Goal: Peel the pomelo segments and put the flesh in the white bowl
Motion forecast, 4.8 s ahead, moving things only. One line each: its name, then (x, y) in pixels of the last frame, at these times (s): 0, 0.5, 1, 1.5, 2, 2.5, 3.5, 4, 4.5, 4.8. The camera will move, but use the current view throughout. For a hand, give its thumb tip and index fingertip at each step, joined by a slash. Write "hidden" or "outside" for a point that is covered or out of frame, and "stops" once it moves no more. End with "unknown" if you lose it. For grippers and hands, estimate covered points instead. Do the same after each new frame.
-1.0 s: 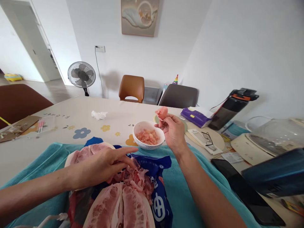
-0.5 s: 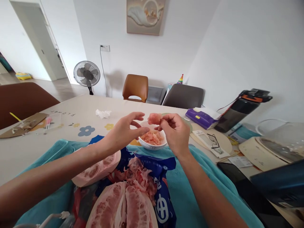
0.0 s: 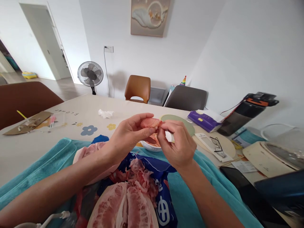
pink pomelo segment: (151, 124) (147, 126) (148, 127) (149, 130) (149, 129) (147, 130) (146, 128) (147, 127) (148, 128) (146, 126)
left hand: (158, 126)/(156, 116) (155, 130)/(152, 124) (155, 127)/(153, 133) (156, 129)/(155, 133) (151, 129)/(156, 131) (148, 129)/(151, 129) (150, 134)/(147, 135) (152, 133)/(152, 135) (151, 135)/(153, 137) (152, 129)/(150, 133)
right hand: (162, 128)/(160, 128) (154, 132)/(147, 126) (154, 129)/(153, 130) (156, 130)/(155, 129) (156, 122)/(155, 127) (161, 120)/(159, 123) (153, 125)/(152, 118) (148, 132)/(148, 125) (149, 132)/(150, 127) (152, 120)/(153, 130)

